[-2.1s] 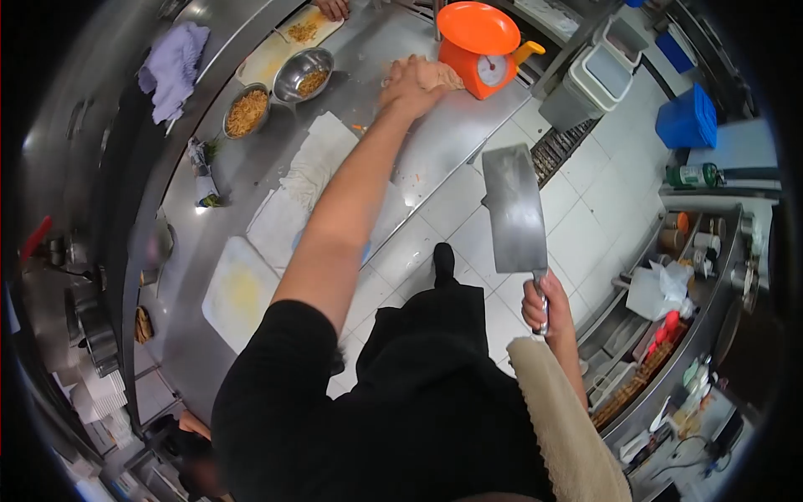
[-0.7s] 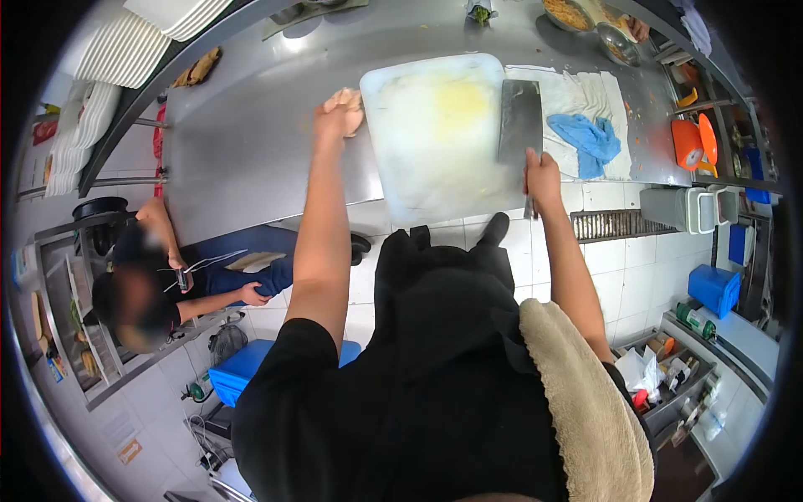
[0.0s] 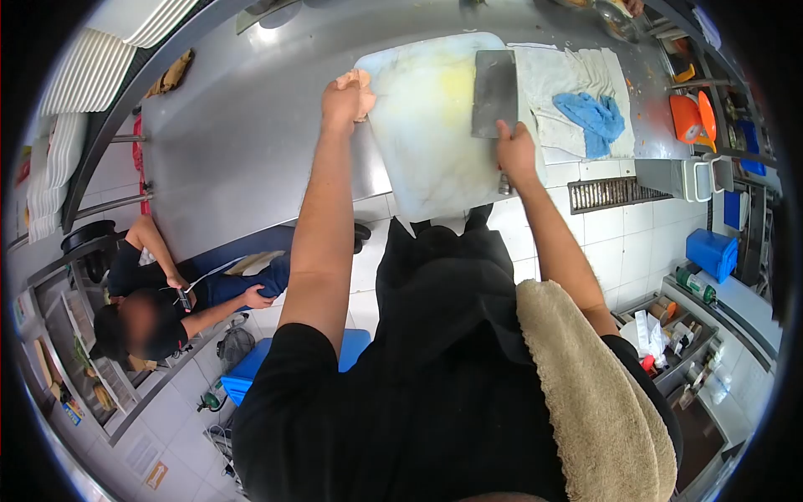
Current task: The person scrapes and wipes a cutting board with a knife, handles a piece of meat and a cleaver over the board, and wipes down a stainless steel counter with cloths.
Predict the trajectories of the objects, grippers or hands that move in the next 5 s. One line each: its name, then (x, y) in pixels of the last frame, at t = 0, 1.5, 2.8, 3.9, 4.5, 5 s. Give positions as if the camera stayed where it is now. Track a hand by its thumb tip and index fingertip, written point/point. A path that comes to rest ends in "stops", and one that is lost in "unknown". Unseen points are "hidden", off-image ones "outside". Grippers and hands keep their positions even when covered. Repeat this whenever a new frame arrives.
steel cleaver: (496, 100) (493, 91) (399, 101) (443, 108) (506, 120) (505, 118)
peach-colored cloth: (359, 94) (360, 96) (362, 88) (359, 88) (366, 111) (368, 126)
left hand: (360, 76)/(364, 82) (363, 81)/(360, 83) (363, 75)/(360, 75) (364, 75)/(357, 74) (367, 97)/(361, 97) (366, 117)/(367, 112)
right hand: (495, 121)/(503, 135) (495, 110)/(499, 126) (410, 121)/(424, 127) (453, 134)/(466, 142) (510, 142)/(516, 158) (511, 140)/(519, 154)

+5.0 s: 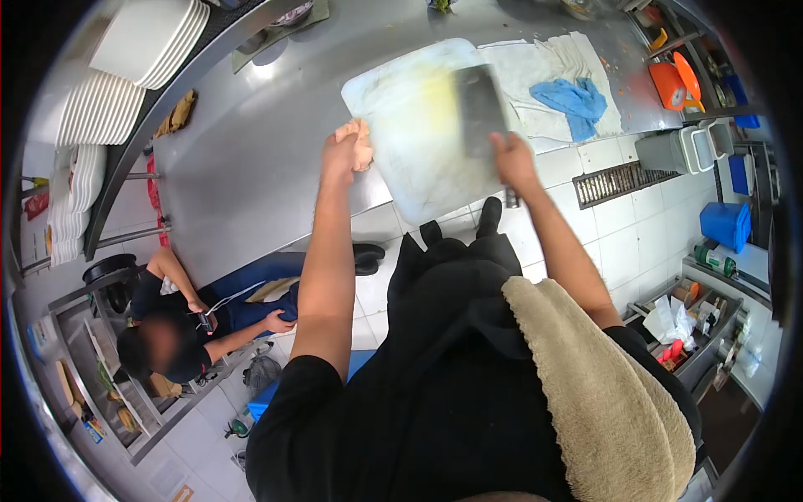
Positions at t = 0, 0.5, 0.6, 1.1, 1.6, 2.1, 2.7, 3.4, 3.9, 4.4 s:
steel cleaver: (482, 115) (386, 147) (401, 141) (444, 139) (397, 145) (377, 113) (371, 92) (411, 157) (435, 135) (432, 157)
peach-colored cloth: (358, 143) (356, 145) (360, 143) (369, 150) (346, 151) (342, 146) (383, 144) (338, 120) (337, 80) (394, 95)
left hand: (355, 135)/(356, 130) (353, 132)/(352, 129) (359, 135)/(359, 130) (366, 142)/(367, 137) (327, 140)/(337, 133) (332, 155)/(345, 122) (388, 150)/(385, 135) (343, 119)/(346, 88) (339, 70)/(331, 67) (412, 96)/(394, 85)
right hand: (490, 134)/(502, 148) (399, 164)/(415, 165) (420, 155)/(433, 157) (459, 163)/(474, 167) (414, 165)/(428, 176) (395, 142)/(402, 153) (408, 152)/(421, 160) (452, 171)/(454, 174) (478, 159)/(480, 163) (458, 173)/(452, 171)

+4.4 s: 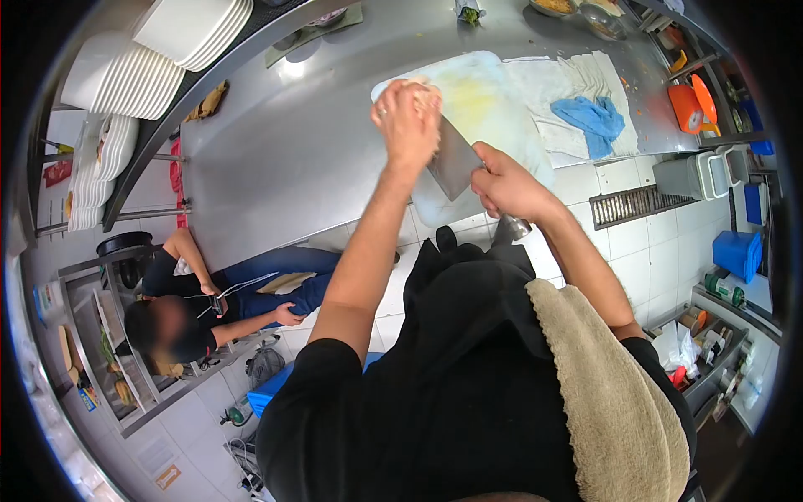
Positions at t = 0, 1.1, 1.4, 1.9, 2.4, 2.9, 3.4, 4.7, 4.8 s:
steel cleaver: (453, 161) (527, 136) (450, 143) (426, 154) (421, 152) (489, 143) (523, 131) (467, 153) (431, 172)
peach-colored cloth: (422, 100) (392, 149) (390, 148) (386, 149) (392, 146) (399, 158) stops
left hand: (438, 103)/(422, 91) (388, 131)/(386, 134) (387, 130)/(390, 134) (384, 132)/(388, 137) (389, 130)/(392, 136) (395, 140)/(395, 143) (396, 141)/(395, 141) (400, 146)/(397, 144) (400, 146)/(397, 146)
right hand: (476, 177)/(470, 175) (533, 160)/(536, 173) (464, 164)/(476, 171) (446, 172)/(459, 180) (437, 173)/(455, 169) (495, 168)/(509, 171) (525, 149)/(533, 166) (479, 179)/(491, 183) (445, 192)/(461, 192)

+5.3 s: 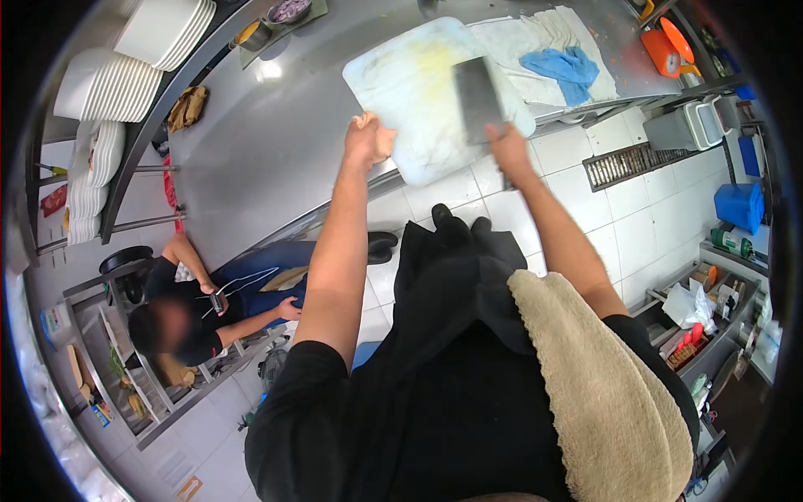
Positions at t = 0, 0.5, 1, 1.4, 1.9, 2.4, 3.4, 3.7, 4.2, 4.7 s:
steel cleaver: (479, 104) (503, 104) (455, 125) (438, 146) (397, 165) (520, 144) (482, 154) (529, 168) (474, 183) (487, 165)
peach-colored cloth: (379, 137) (378, 139) (383, 151) (389, 155) (365, 157) (357, 162) (387, 186) (407, 191) (406, 191) (395, 187)
left hand: (376, 118)/(371, 119) (375, 117)/(373, 119) (381, 130)/(377, 132) (384, 136)/(382, 137) (367, 138)/(360, 135) (356, 142)/(355, 142) (384, 166)/(374, 170) (399, 173)/(395, 173) (398, 174)/(394, 170) (382, 167)/(376, 172)
right hand: (486, 126)/(497, 131) (505, 123)/(514, 134) (473, 151)/(486, 158) (451, 173)/(465, 176) (413, 189)/(426, 192) (531, 171)/(531, 184) (501, 182)/(509, 192) (533, 196)/(536, 209) (487, 211)/(497, 218) (506, 194)/(513, 202)

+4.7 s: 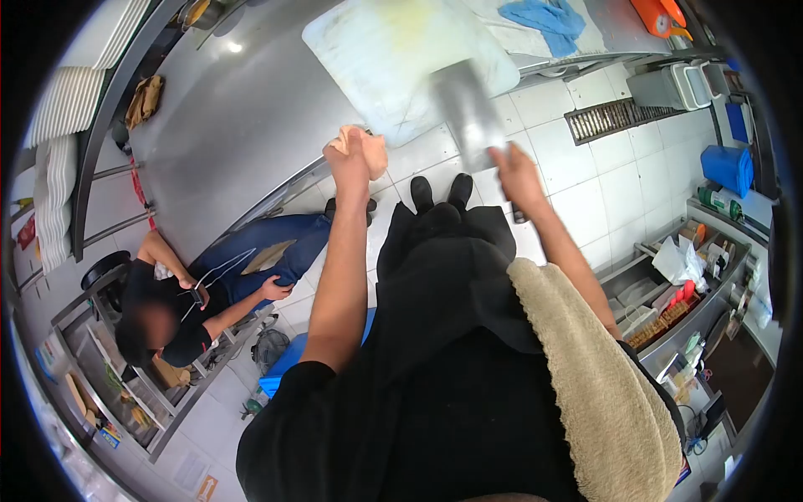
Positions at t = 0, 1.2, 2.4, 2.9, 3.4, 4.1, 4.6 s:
steel cleaver: (469, 119) (399, 116) (366, 124) (390, 54) (356, 74) (392, 101) (488, 89)
peach-colored cloth: (368, 151) (363, 120) (318, 113) (357, 120) (346, 117) (294, 97) (356, 114)
left hand: (352, 130)/(346, 136) (362, 109)/(350, 108) (307, 96)/(301, 98) (321, 114)/(348, 96) (364, 105)/(352, 96) (302, 84)/(299, 81) (361, 106)/(355, 102)
right hand: (492, 150)/(499, 159) (421, 143)/(435, 144) (395, 144)/(409, 143) (420, 84)/(420, 94) (394, 110)/(399, 121) (441, 123)/(447, 136) (497, 116)/(502, 126)

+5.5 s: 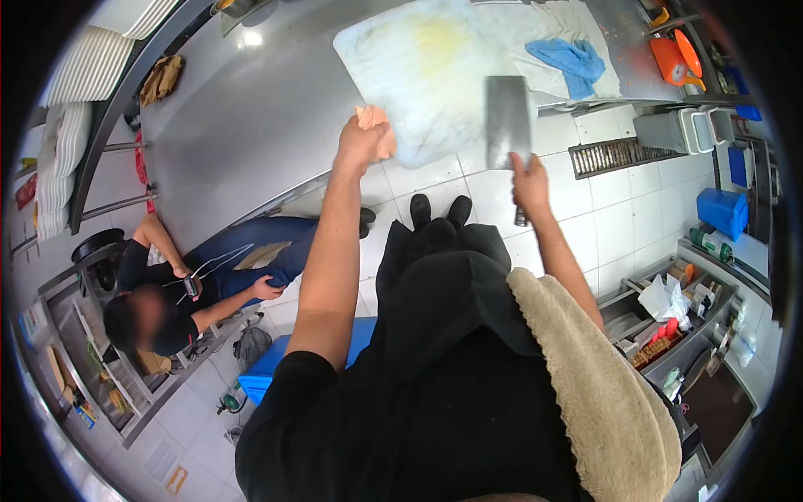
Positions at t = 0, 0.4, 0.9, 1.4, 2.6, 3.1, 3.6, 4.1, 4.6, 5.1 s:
steel cleaver: (508, 127) (512, 117) (452, 120) (405, 124) (492, 81) (497, 60) (426, 75) (388, 99) (400, 73) (432, 40)
peach-colored cloth: (378, 131) (376, 131) (371, 127) (369, 118) (364, 106) (353, 91) (350, 89) (349, 87) (346, 74) (334, 63)
left hand: (386, 124)/(379, 119) (385, 123)/(381, 117) (381, 115)/(376, 112) (375, 102)/(370, 102) (367, 89)/(357, 89) (355, 74)/(347, 75) (350, 71)/(345, 73) (349, 66)/(346, 71) (345, 56)/(345, 60) (322, 48)/(328, 49)
right hand: (508, 155)/(514, 166) (519, 142)/(524, 156) (471, 146)/(478, 149) (427, 149)/(442, 150) (493, 103)/(502, 117) (500, 76)/(504, 96) (446, 98)/(459, 103) (406, 115)/(420, 117) (415, 94)/(429, 97) (435, 58)/(448, 68)

